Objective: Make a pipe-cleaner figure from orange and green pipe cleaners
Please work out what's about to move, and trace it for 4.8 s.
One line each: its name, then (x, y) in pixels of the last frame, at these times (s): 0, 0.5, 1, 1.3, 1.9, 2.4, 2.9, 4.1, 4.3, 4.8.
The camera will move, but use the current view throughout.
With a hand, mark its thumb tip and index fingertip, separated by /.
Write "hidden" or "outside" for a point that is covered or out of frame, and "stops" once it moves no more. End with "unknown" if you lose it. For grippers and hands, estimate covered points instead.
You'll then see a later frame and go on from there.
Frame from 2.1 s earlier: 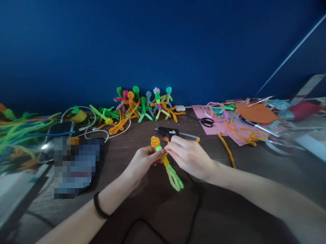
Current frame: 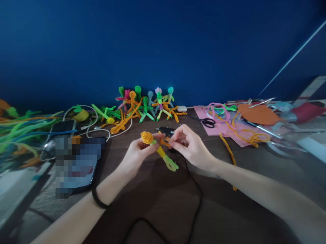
orange and green pipe-cleaner figure: (160, 150) (164, 158) (162, 158) (164, 160) (165, 158) (160, 154) (156, 150) (164, 159) (162, 156) (158, 146)
left hand: (160, 144)/(163, 137) (165, 151)/(169, 144) (165, 150)/(168, 147) (170, 151)/(169, 145) (167, 147)/(167, 148) (162, 144)/(161, 145) (157, 140)/(155, 140) (168, 150)/(167, 148) (164, 147)/(163, 146) (157, 138)/(156, 137)
right hand: (171, 143)/(177, 141) (167, 147)/(169, 151) (169, 141)/(172, 150) (170, 150)/(170, 148) (174, 148)/(167, 146) (170, 155)/(165, 157) (172, 155)/(161, 156) (171, 145)/(169, 146) (170, 148)/(165, 148) (169, 151)/(162, 150)

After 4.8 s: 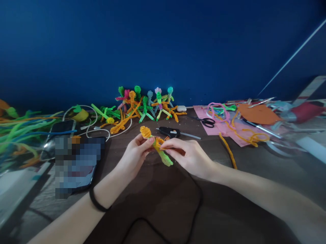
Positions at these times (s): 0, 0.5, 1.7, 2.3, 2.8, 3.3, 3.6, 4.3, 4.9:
orange and green pipe-cleaner figure: (157, 146) (157, 148) (162, 164) (157, 147) (157, 152) (158, 163) (159, 164) (157, 155) (154, 155)
left hand: (156, 138)/(155, 137) (156, 137)/(156, 138) (168, 156)/(168, 151) (156, 139)/(155, 137) (160, 143)/(158, 141) (166, 156)/(164, 154) (168, 156)/(167, 156) (161, 145)/(159, 145) (162, 148)/(159, 148)
right hand: (168, 151)/(161, 150) (169, 147)/(166, 144) (167, 149)/(165, 151) (167, 147)/(165, 149) (166, 149)/(165, 149) (167, 144)/(170, 147) (166, 149)/(170, 153) (167, 145)/(165, 148) (167, 144)/(170, 150)

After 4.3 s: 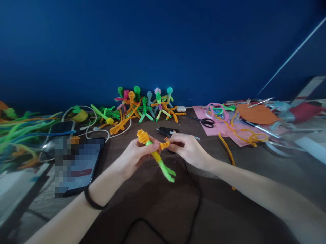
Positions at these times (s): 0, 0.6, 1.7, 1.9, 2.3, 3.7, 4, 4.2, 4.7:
orange and green pipe-cleaner figure: (156, 155) (152, 155) (154, 170) (152, 160) (152, 151) (150, 154) (151, 151) (152, 149) (154, 154)
left hand: (159, 145)/(158, 145) (161, 148)/(158, 148) (163, 166)/(164, 165) (162, 154)/(161, 153) (157, 142)/(154, 142) (158, 147)/(156, 147) (158, 143)/(155, 143) stops
right hand: (166, 145)/(164, 148) (166, 144)/(169, 150) (166, 156)/(172, 157) (166, 148)/(170, 153) (164, 153)/(167, 153) (169, 146)/(168, 147) (165, 146)/(167, 144) (168, 147)/(170, 140) (167, 148)/(166, 144)

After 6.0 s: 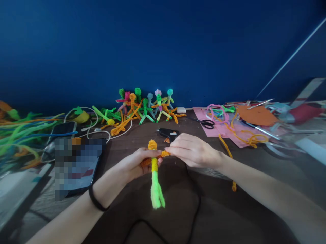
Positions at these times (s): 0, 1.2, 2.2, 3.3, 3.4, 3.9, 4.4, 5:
orange and green pipe-cleaner figure: (154, 167) (157, 161) (159, 149) (161, 140) (161, 140) (158, 140) stops
left hand: (161, 154)/(162, 154) (166, 154)/(164, 151) (161, 148)/(159, 144) (165, 151)/(163, 143) (164, 151)/(163, 142) (160, 153)/(164, 144) (159, 144)/(159, 146) (159, 143)/(159, 148)
right hand: (175, 152)/(167, 153) (168, 154)/(167, 156) (169, 144)/(169, 146) (165, 153)/(167, 155) (165, 154)/(168, 155) (167, 151)/(165, 146) (164, 150)/(164, 153) (162, 155)/(168, 162)

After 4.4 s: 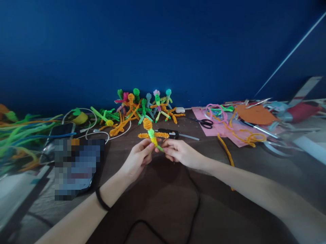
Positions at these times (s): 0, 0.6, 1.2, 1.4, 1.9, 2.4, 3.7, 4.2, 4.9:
orange and green pipe-cleaner figure: (153, 139) (155, 140) (153, 139) (153, 139) (146, 136) (145, 135) (158, 139) (157, 139) (154, 140)
long orange pipe cleaner: (229, 155) (229, 155) (229, 155) (229, 155) (229, 155) (232, 157) (198, 152) (197, 148) hidden
left hand: (157, 144)/(157, 146) (157, 144)/(157, 148) (158, 143)/(159, 145) (157, 144)/(160, 145) (151, 141)/(155, 141) (149, 143)/(149, 143) (160, 148)/(160, 148) (159, 148)/(160, 148) (161, 149)/(157, 149)
right hand: (162, 150)/(162, 154) (159, 155)/(166, 162) (158, 156)/(158, 158) (158, 156)/(162, 165) (193, 134)/(198, 136) (213, 133)/(208, 132) (167, 150)/(161, 150) (168, 149)/(161, 150) (164, 154)/(155, 146)

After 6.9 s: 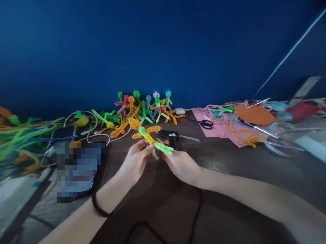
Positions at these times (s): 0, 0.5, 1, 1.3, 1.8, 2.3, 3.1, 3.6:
orange and green pipe-cleaner figure: (148, 137) (153, 142) (157, 146) (156, 143) (152, 140) (154, 140) (158, 144) (157, 144)
long orange pipe cleaner: hidden hidden hidden (189, 172) (189, 174) (188, 182) (161, 164) (164, 149)
left hand: (157, 145)/(154, 144) (157, 147)/(154, 147) (155, 149)/(156, 152) (159, 150)/(156, 150) (159, 148)/(157, 146) (161, 148)/(162, 146) (156, 147)/(155, 148) (158, 149)/(156, 151)
right hand: (164, 156)/(156, 146) (159, 165)/(155, 161) (165, 154)/(157, 156) (167, 146)/(161, 151) (163, 148)/(165, 155) (159, 155)/(162, 168) (156, 171)/(166, 177) (168, 146)/(174, 157)

